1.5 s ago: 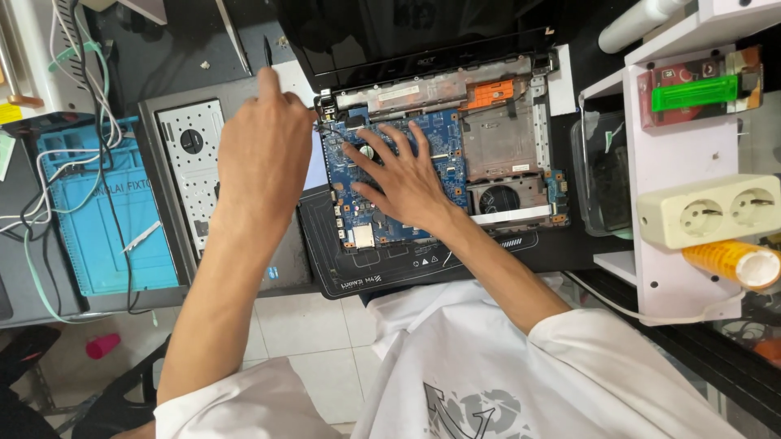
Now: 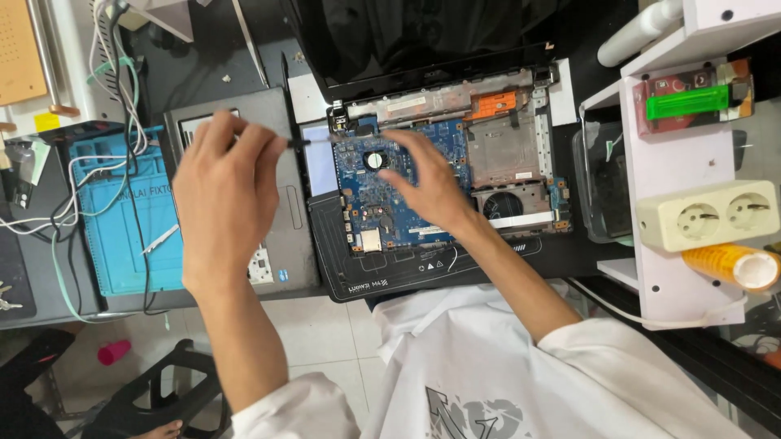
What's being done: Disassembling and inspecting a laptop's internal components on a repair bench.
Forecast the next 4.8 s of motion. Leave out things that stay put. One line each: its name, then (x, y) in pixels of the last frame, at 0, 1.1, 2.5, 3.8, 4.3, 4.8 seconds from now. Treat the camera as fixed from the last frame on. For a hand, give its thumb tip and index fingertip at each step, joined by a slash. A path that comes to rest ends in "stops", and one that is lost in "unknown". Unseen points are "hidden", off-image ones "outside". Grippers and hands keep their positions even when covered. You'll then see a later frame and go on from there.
black-handled precision screwdriver: (297, 143) (409, 179) (408, 171) (385, 169) (376, 169) (301, 145)
left hand: (276, 140)/(268, 143) (384, 171)/(379, 193) (395, 179)/(386, 175) (363, 173)/(359, 169) (363, 179)/(351, 168) (293, 145)/(285, 145)
right hand: (380, 176)/(385, 135) (464, 168)/(463, 155) (468, 163)/(471, 153) (508, 135)/(517, 125) (495, 132)/(505, 125) (384, 172)/(378, 142)

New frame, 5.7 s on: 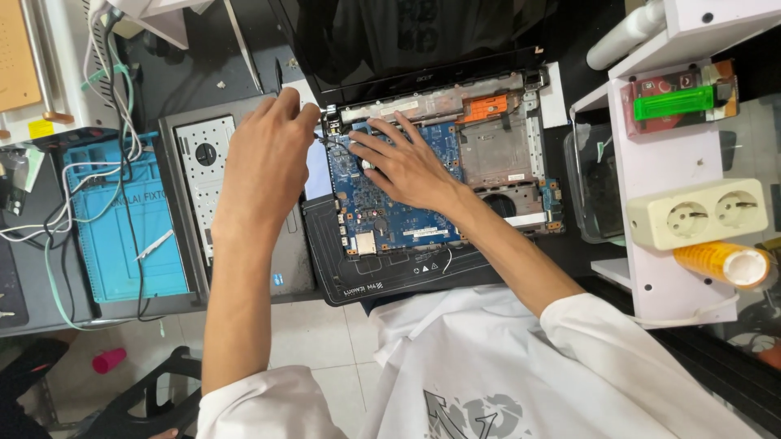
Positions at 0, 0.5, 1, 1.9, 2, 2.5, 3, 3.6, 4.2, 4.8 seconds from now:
black-handled precision screwdriver: (318, 135) hidden hidden hidden hidden hidden hidden (297, 123) (400, 161) (408, 166)
left hand: (301, 135)/(307, 122) (323, 144)/(290, 124) (307, 133)/(317, 113) (321, 142)/(286, 128) (305, 125)/(310, 119) (288, 140)/(288, 126) (305, 123)/(301, 123) (287, 120)/(273, 125) (378, 162)/(375, 163) (401, 175)/(384, 164)
right hand: (369, 173)/(353, 146) (369, 173)/(354, 146) (370, 173)/(353, 145) (369, 173)/(354, 146) (369, 173)/(352, 146) (369, 173)/(353, 146) (369, 173)/(354, 148) (387, 171)/(372, 140) (437, 174)/(437, 141) (462, 162)/(464, 135)

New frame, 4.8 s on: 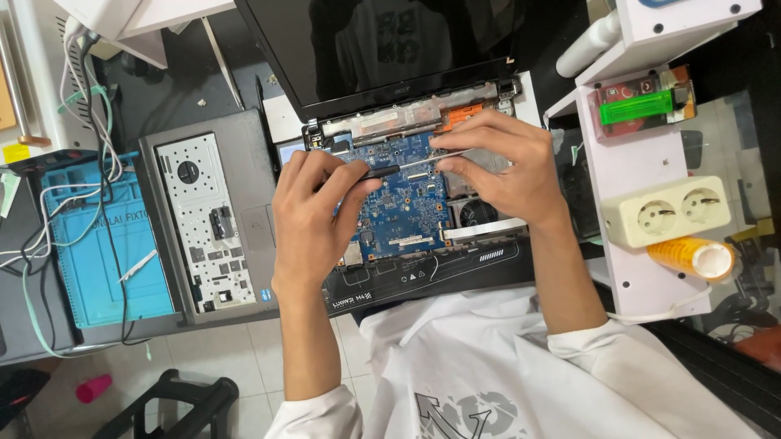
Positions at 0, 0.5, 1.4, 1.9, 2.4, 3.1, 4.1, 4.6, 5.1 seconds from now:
right hand: (438, 165)/(438, 139) (438, 170)/(442, 148) (445, 168)/(454, 150) (437, 172)/(450, 149) (439, 172)/(449, 149) (449, 170)/(447, 153) (439, 169)/(444, 155) (445, 167)/(450, 156) (448, 169)/(451, 154)

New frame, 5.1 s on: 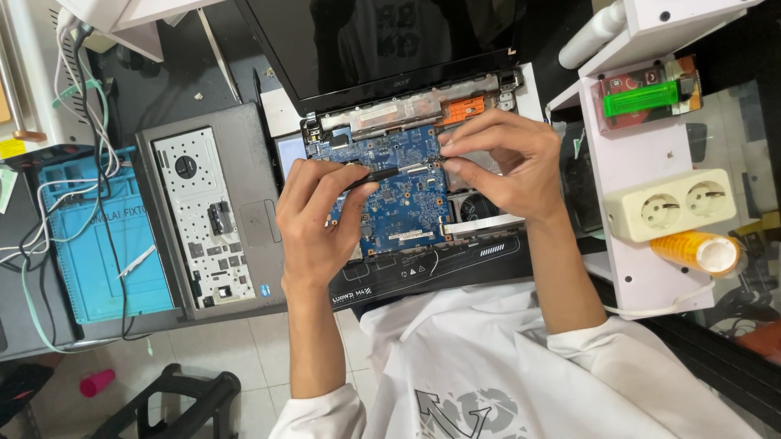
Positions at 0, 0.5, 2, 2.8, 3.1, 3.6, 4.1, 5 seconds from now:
black-handled precision screwdriver: (387, 173) (390, 172) (391, 164) (350, 163) (356, 167) (359, 166) (384, 133) hidden
left hand: (374, 181)/(362, 170) (377, 181)/(366, 170) (381, 172)/(369, 163) (338, 173)/(329, 167) (346, 175)/(336, 171) (349, 174)/(342, 163) (376, 138)/(371, 130) (402, 128)/(406, 111)
right hand: (449, 165)/(452, 150) (442, 161)/(440, 149) (435, 146)/(439, 145) (464, 123)/(471, 116) (446, 143)/(453, 133) (437, 150)/(440, 139) stops

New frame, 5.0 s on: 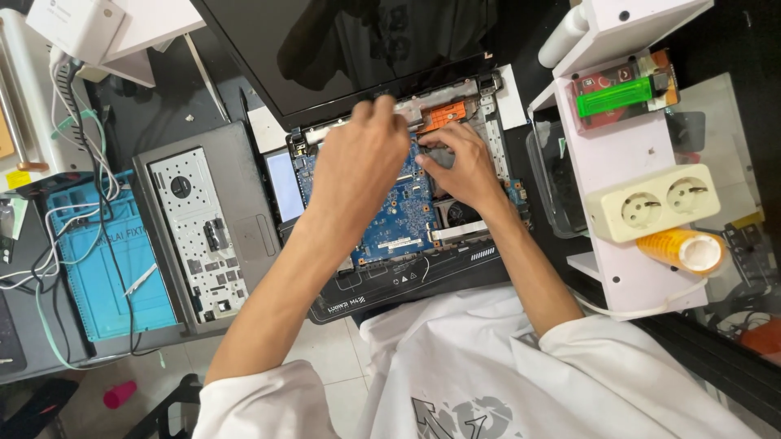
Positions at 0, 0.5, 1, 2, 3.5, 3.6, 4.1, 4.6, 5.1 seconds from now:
left hand: (377, 145)/(379, 128) (384, 125)/(384, 105) (400, 128)/(401, 121) (397, 124)/(396, 116) (354, 154)/(362, 143) (355, 152)/(363, 143) (350, 164)/(364, 152) (355, 214)/(360, 210) (354, 212)/(360, 208)
right hand: (419, 162)/(424, 144) (419, 163)/(423, 147) (420, 163)/(428, 147) (419, 163)/(425, 147) (418, 166)/(420, 159) (418, 169)/(419, 159) (417, 179)/(423, 170) (420, 182)/(411, 150) (420, 182)/(410, 156)

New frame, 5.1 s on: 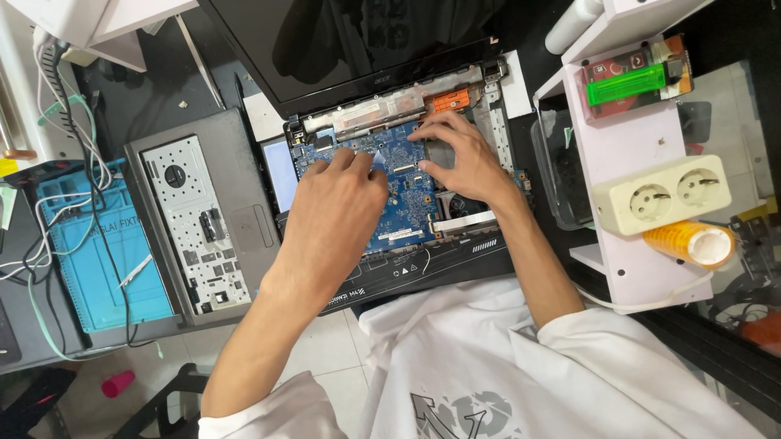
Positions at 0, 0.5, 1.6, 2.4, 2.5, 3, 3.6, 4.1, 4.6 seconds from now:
left hand: (354, 201)/(360, 196) (346, 216)/(355, 184) (370, 201)/(358, 203) (371, 209)/(368, 196) (376, 206)/(368, 200) (366, 211)/(361, 213) (364, 214)/(358, 218) (329, 199)/(314, 195) (262, 200)/(264, 206)
right hand: (422, 170)/(412, 143) (420, 170)/(413, 141) (420, 171)/(413, 141) (421, 172)/(414, 142) (421, 171)/(414, 142) (421, 173)/(413, 142) (420, 175)/(413, 142) (420, 176)/(412, 145) (420, 171)/(415, 123)

